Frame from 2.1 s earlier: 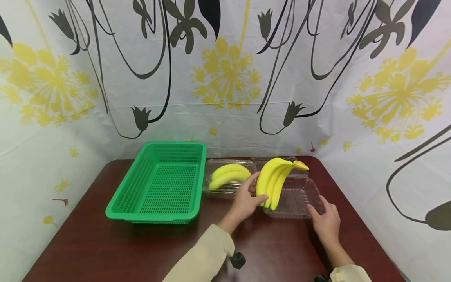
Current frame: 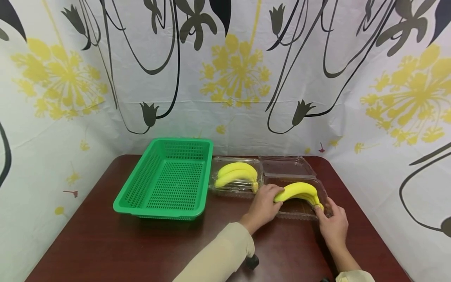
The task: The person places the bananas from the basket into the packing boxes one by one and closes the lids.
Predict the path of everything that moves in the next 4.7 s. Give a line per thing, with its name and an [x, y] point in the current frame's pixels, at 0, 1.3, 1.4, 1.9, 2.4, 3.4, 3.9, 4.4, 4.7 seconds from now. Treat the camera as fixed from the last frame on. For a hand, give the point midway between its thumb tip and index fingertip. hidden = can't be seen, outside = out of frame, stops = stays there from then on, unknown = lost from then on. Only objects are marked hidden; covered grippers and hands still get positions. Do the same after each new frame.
left hand: [288, 195] [277, 200] stops
right hand: [327, 203] [328, 201] [330, 198] [336, 174] [328, 169] [324, 170] [327, 170] [330, 169] [334, 169]

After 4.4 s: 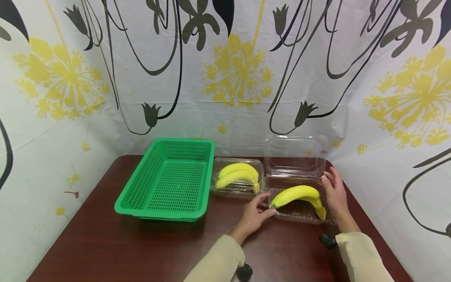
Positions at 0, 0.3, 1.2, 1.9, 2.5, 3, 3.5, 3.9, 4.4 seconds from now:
right hand: [333, 171] [336, 171] [346, 176] [333, 191] [333, 191] [333, 191] stops

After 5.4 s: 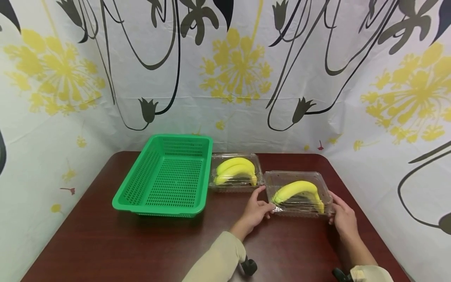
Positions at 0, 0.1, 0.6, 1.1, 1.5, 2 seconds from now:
yellow banana bunch: [299, 190] [299, 190] [299, 189] [299, 188] [297, 184] [295, 178]
clear plastic clamshell box: [297, 193] [297, 193] [297, 192] [297, 192] [296, 187] [294, 180]
right hand: [335, 197] [336, 197] [336, 197] [336, 197] [334, 196] [327, 192]

